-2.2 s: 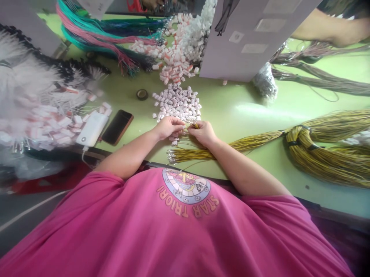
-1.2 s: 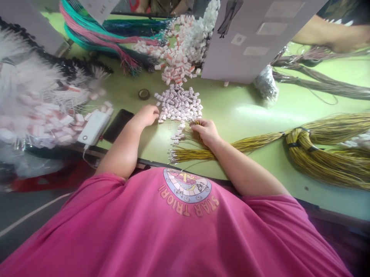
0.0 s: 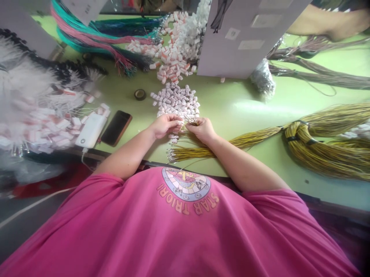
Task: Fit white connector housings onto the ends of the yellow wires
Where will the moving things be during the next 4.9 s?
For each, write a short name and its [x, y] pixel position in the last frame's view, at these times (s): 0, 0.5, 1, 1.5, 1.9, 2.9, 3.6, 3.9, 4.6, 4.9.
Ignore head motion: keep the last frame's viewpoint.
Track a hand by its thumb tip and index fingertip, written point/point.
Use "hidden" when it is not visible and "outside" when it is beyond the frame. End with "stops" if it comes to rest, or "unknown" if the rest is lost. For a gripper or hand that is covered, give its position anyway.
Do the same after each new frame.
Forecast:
white connector housing: hidden hidden hidden [162, 116] [178, 118] [183, 122] hidden hidden hidden hidden
white connector housing: hidden hidden hidden hidden hidden hidden [161, 119] [175, 116] [181, 119] [182, 120]
left hand: [180, 124]/[181, 121] [186, 126]/[183, 125] [182, 125]/[181, 123] [161, 119]/[161, 118] [175, 119]/[178, 119] [183, 125]/[181, 121] [160, 124]/[159, 119] [173, 119]/[174, 116] [180, 122]/[180, 118] [183, 122]/[181, 120]

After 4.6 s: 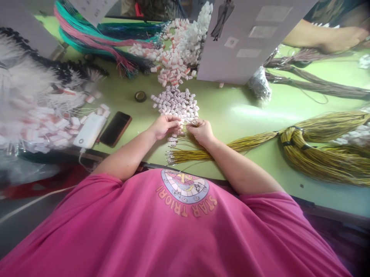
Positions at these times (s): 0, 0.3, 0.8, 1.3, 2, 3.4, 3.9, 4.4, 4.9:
white connector housing: hidden hidden hidden [155, 104] [183, 123] hidden hidden hidden hidden
white connector housing: hidden hidden hidden hidden hidden [156, 106] [182, 123] stops
left hand: [180, 124]/[180, 121] [182, 125]/[180, 122] [166, 109]/[167, 107] [155, 106]/[154, 104] [184, 126]/[183, 125] [156, 108]/[156, 108] [183, 126]/[181, 123] [182, 127]/[181, 124] [184, 123]/[184, 121]

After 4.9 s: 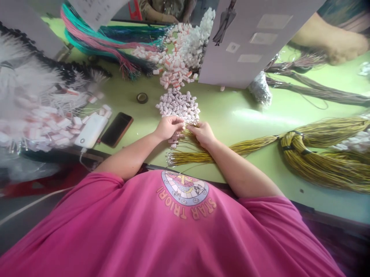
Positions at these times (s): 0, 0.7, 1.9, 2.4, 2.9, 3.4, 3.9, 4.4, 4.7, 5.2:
white connector housing: hidden hidden [157, 108] [157, 108] [157, 108] [157, 109] [184, 124] [186, 125] stops
left hand: [185, 126]/[185, 123] [185, 129]/[186, 129] [181, 123]/[183, 121] [184, 127]/[185, 123] [184, 126]/[184, 123] [157, 109]/[158, 108] [184, 127]/[184, 124] [184, 129]/[184, 126] stops

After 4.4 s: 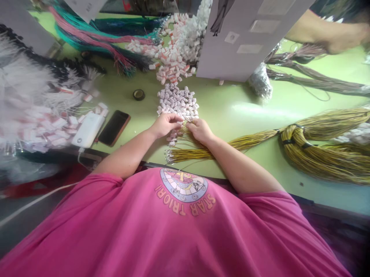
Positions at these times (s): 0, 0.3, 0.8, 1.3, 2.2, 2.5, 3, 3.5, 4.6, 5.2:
white connector housing: hidden hidden hidden hidden hidden hidden hidden [161, 116] [182, 122] hidden
left hand: [182, 125]/[182, 122] [183, 125]/[182, 122] [184, 126]/[184, 123] [170, 112]/[170, 108] [184, 123]/[182, 121] [185, 125]/[183, 122] [186, 126]/[185, 125] [160, 116]/[160, 113] [183, 124]/[181, 122] [173, 118]/[172, 116]

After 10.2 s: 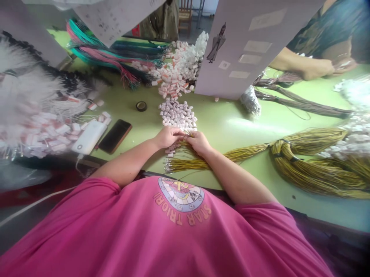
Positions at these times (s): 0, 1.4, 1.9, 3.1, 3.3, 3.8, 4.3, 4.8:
white connector housing: hidden hidden hidden [166, 124] [169, 120] [182, 131] stops
left hand: [184, 138]/[185, 137] [181, 135]/[181, 132] [183, 137]/[183, 135] [166, 127]/[166, 126] [169, 127]/[170, 122] [182, 134]/[181, 130] [183, 135]/[180, 132] [185, 135]/[184, 133]

